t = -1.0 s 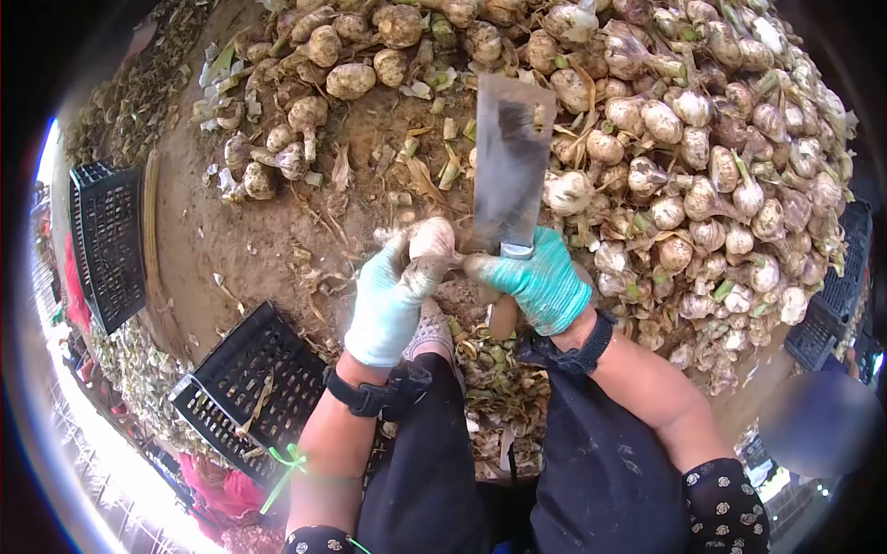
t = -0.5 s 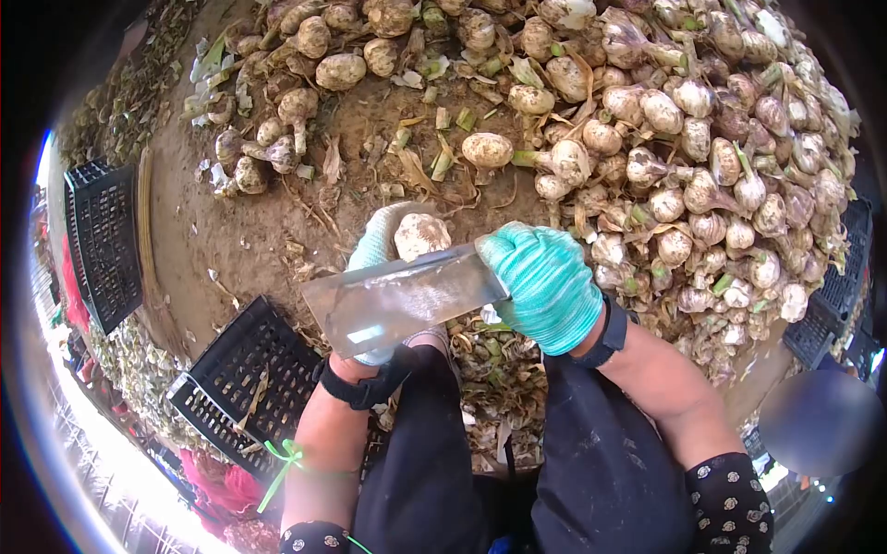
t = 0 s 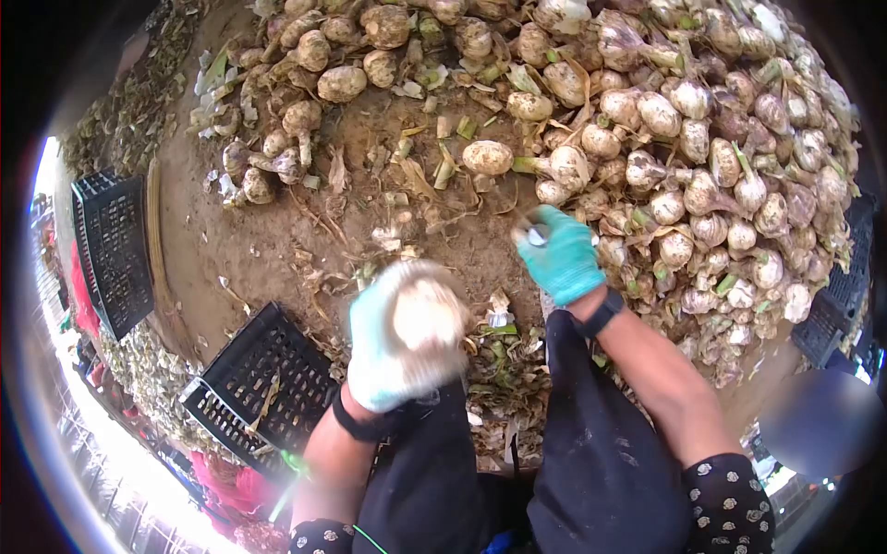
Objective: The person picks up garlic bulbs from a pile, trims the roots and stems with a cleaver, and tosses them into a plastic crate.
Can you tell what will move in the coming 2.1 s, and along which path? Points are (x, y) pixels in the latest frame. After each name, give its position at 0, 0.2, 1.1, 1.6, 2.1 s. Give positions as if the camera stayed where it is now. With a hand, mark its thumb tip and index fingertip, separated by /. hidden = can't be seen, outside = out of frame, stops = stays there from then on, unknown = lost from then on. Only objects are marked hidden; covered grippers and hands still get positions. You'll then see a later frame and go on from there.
steel cleaver: (528, 226) (492, 192) (509, 182) (578, 188) (612, 200)
whitish garlic bulb: (427, 314) (415, 264) (393, 224) hidden hidden
left hand: (446, 313)/(429, 261) (451, 294)/(419, 232) (424, 248)/(412, 208) (494, 170)/(480, 123) (479, 129)/(464, 74)
right hand: (511, 239)/(520, 226) (507, 240)/(519, 224) (513, 235)/(524, 222) (546, 242)/(555, 234) (571, 255)/(579, 247)

